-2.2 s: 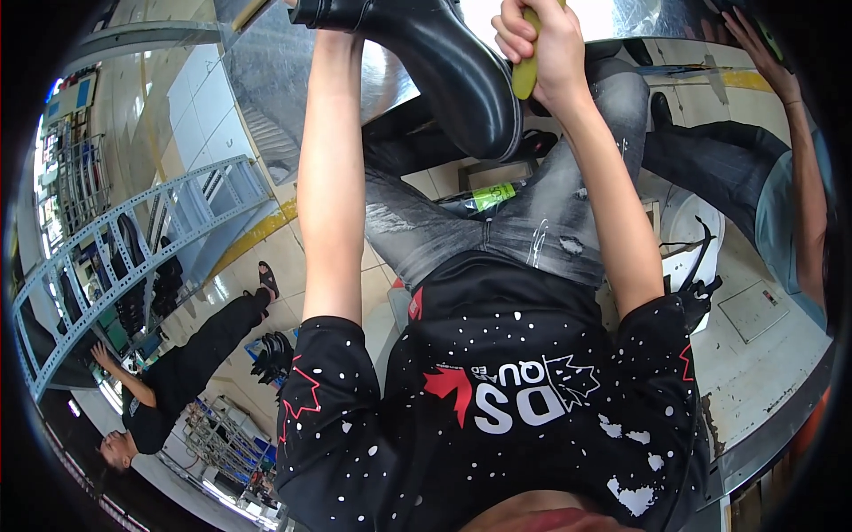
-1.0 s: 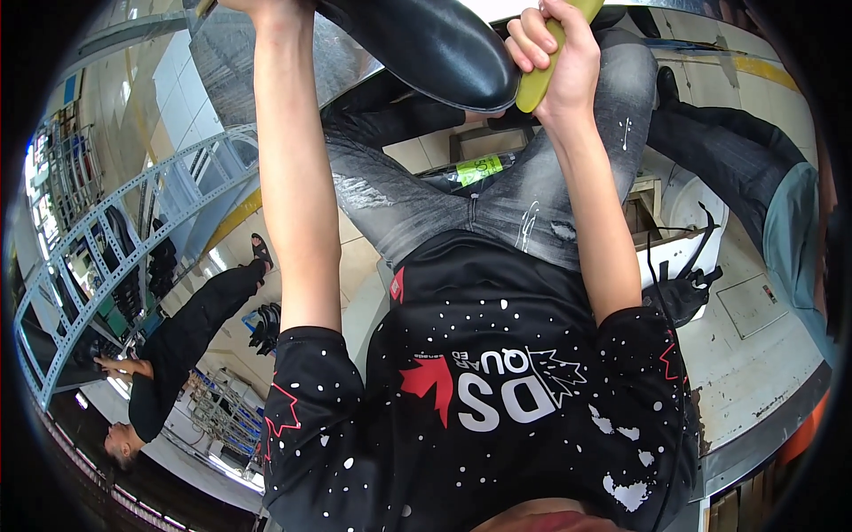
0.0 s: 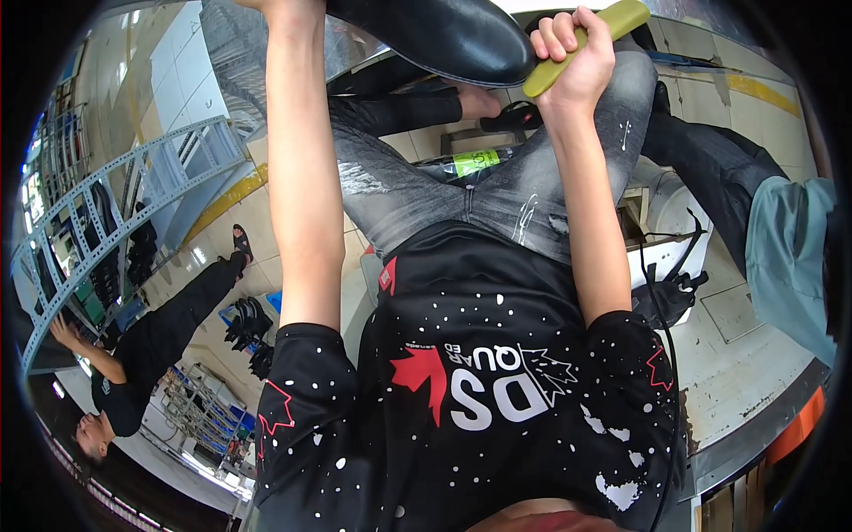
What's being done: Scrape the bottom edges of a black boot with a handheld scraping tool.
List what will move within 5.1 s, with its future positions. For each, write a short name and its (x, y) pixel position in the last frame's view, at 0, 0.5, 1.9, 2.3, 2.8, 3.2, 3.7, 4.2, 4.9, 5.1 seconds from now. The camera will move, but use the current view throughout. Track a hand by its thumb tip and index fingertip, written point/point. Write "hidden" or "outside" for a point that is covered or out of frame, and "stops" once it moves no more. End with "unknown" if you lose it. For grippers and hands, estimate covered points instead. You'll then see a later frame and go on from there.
black leather ankle boot: (439, 33) (428, 19) (436, 16) (334, 144) (269, 520) (364, 531) (362, 524) hidden hidden hidden
yellow-green scraping tool: (583, 45) (587, 37) outside outside outside outside outside outside hidden hidden
left hand: outside outside (335, 15)/outside (279, 194)/(232, 157) outside outside outside (210, 367)/(204, 367) unknown
right hand: (602, 16)/(595, 35) (588, 3)/(578, 25) outside unknown

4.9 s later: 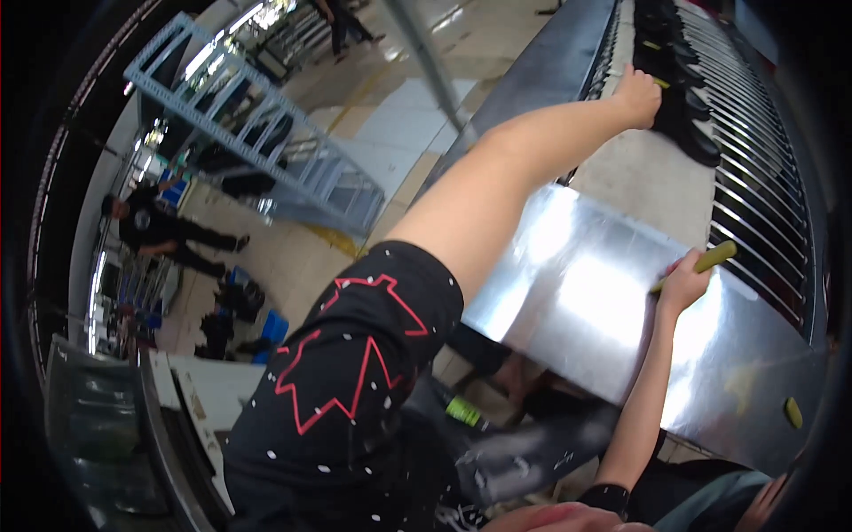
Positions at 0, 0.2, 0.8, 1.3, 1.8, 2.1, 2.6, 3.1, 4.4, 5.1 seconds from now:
yellow-green scraping tool: (695, 266) (690, 262) (692, 266) (700, 276) (657, 306) (656, 307) (643, 315) (600, 352) (572, 336) (571, 337)
black leather ankle boot with green last: (680, 126) (680, 126) (678, 139) (528, 213) (510, 260) (528, 267) (508, 286) (502, 291) (484, 307) (480, 305)
left hand: (645, 116)/(642, 95) (643, 75)/(640, 40) (637, 135)/(638, 119) (537, 194)/(518, 162) (528, 284)/(513, 228) (468, 213)/(504, 195) (502, 223)/(532, 233) (499, 233)/(518, 237) (482, 225)/(509, 244) (476, 217)/(507, 239)
right hand: (697, 249)/(692, 254) (690, 245)/(684, 248) (692, 249)/(686, 254) (707, 258)/(700, 261) (663, 286)/(655, 292) (657, 289)/(654, 292) (643, 292)/(642, 295) (629, 324)/(612, 343) (615, 318)/(599, 312) (599, 315)/(589, 300)

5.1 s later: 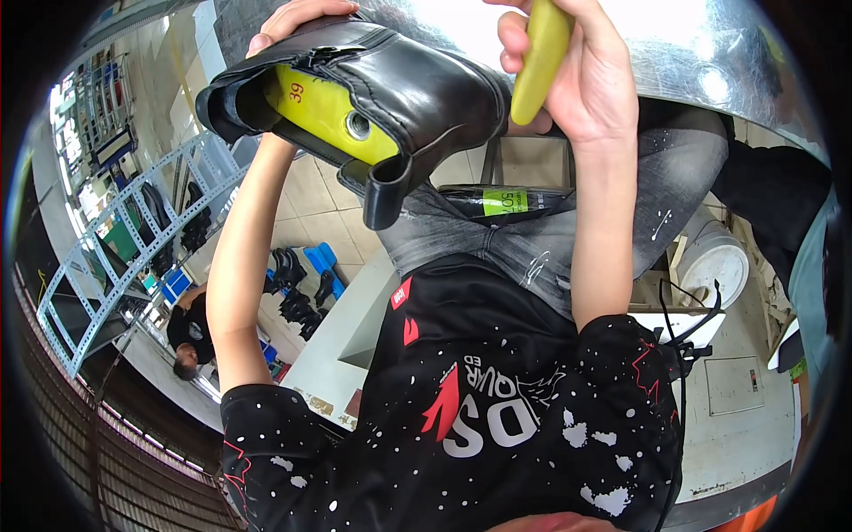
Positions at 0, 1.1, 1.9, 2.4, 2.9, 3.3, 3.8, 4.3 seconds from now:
yellow-green scraping tool: (546, 40) (536, 56) (542, 55) (540, 54) (580, 45) (593, 28) (595, 23) (588, 28)
black leather ankle boot with green last: (366, 106) (357, 116) (363, 112) (355, 114) (367, 111) (394, 69) (394, 53) (382, 66)
left hand: (255, 35)/(339, 4) (234, 55)/(282, 33) (266, 31)/(351, 15) (246, 46)/(326, 5) (258, 36)/(347, 15) (324, 13)/outside (324, 3)/outside (316, 13)/outside
right hand: outside outside/(577, 22) outside/(566, 14) outside/(549, 6) outside/(569, 14) outside/(593, 18) outside/(593, 5) outside/(591, 11)

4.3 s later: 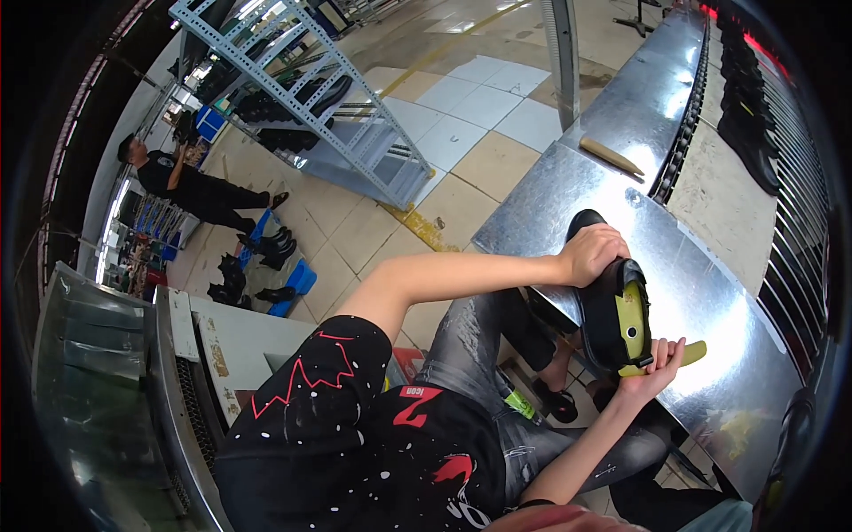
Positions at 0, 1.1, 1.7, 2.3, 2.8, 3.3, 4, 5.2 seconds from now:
yellow-green scraping tool: (663, 360) (668, 356) (663, 353) (645, 367) (643, 369) (636, 373) (638, 368) (657, 354)
black leather ankle boot with green last: (612, 302) (618, 300) (617, 297) (615, 299) (594, 300) (584, 299) (572, 303) (558, 305)
left hand: (618, 246)/(622, 263) (624, 256)/(628, 257) (626, 250)/(628, 255) (635, 246)/(642, 285) (610, 236)/(622, 273) (590, 225)/(605, 264) (578, 223)/(595, 265) (569, 223)/(582, 268)
right hand: (686, 340)/(672, 355) (690, 333)/(676, 350) (683, 331)/(671, 344) (667, 348)/(652, 361) (666, 347)/(648, 359) (666, 379)/(652, 355) (654, 344)/(654, 332) (678, 324)/(672, 328)

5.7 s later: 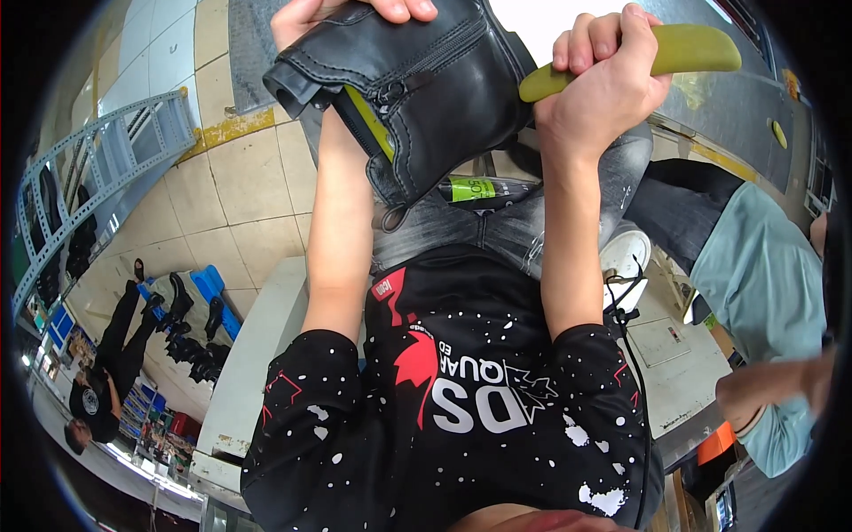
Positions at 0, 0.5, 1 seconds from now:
yellow-green scraping tool: (628, 57) (626, 35) (602, 36)
black leather ankle boot with green last: (410, 93) (422, 87) (429, 73)
left hand: outside/(392, 22) outside/(404, 8) outside
right hand: (650, 11)/(634, 14) outside/(629, 5) outside

